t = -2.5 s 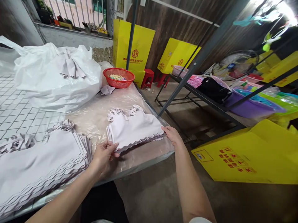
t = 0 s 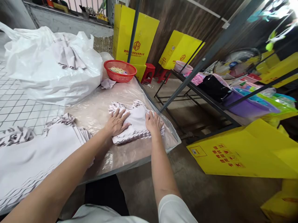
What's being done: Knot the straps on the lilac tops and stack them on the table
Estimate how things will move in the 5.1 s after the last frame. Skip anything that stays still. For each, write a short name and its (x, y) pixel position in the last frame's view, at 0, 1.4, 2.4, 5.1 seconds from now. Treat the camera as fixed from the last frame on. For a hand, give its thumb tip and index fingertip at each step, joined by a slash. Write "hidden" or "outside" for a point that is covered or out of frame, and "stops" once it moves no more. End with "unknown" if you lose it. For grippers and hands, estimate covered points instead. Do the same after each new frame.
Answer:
lilac scalloped top: (40, 158) (40, 158) (40, 158) (16, 199)
left hand: (130, 123)/(130, 113) (111, 128)/(111, 123) (135, 125)/(131, 113) unknown
right hand: (148, 114)/(150, 111) (120, 132)/(118, 131) (141, 114)/(144, 109) (86, 164)/(92, 169)

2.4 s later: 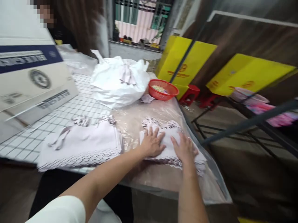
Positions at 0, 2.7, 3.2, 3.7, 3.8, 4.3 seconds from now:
lilac scalloped top: (81, 142) (75, 165) (131, 108) (157, 111) (161, 110) (172, 141)
right hand: (174, 137)/(179, 133) (119, 164)/(119, 171) (172, 99)/(172, 105) (178, 106)/(179, 108) (184, 106)/(185, 108) (194, 146)/(202, 152)

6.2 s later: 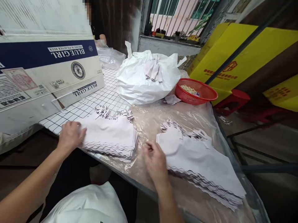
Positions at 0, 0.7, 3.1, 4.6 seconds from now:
lilac scalloped top: (106, 131) (104, 139) (205, 129) (193, 157)
left hand: (87, 127)/(83, 125) (73, 142)/(73, 142) (180, 118)/(179, 118) (165, 139)/(158, 128)
right hand: (147, 145)/(146, 143) (130, 149)/(137, 157) (255, 144)/(251, 144) (233, 183)/(227, 178)

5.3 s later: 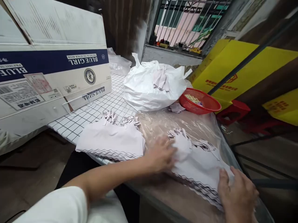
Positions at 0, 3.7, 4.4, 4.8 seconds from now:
lilac scalloped top: (112, 138) (122, 160) (186, 119) (225, 122)
right hand: (219, 167)/(223, 161) (163, 175)/(166, 178) (225, 119)/(228, 120) (264, 132)/(269, 134)

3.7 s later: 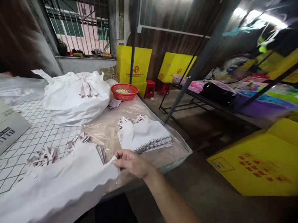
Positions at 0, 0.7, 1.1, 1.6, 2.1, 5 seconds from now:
lilac scalloped top: (61, 189) (118, 110) (134, 100) (143, 131) (143, 134) (142, 133)
lilac scalloped top: hidden (86, 159) (86, 159) (86, 159) (86, 159) (60, 185)
right hand: (111, 162)/(117, 162) (136, 97)/(137, 97) (153, 95)/(154, 95) (163, 124)/(166, 125) (167, 131)/(167, 131) (107, 179)/(115, 182)

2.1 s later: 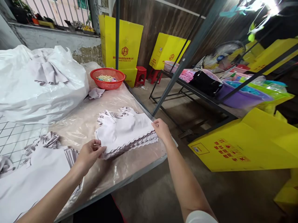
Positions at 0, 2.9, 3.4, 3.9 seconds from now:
lilac scalloped top: (35, 180) outside hidden (103, 91)
left hand: (108, 146)/(101, 146) outside unknown
right hand: (153, 124)/(154, 124) (78, 188)/(90, 189) (87, 166)/(99, 165) (129, 88)/(129, 88)

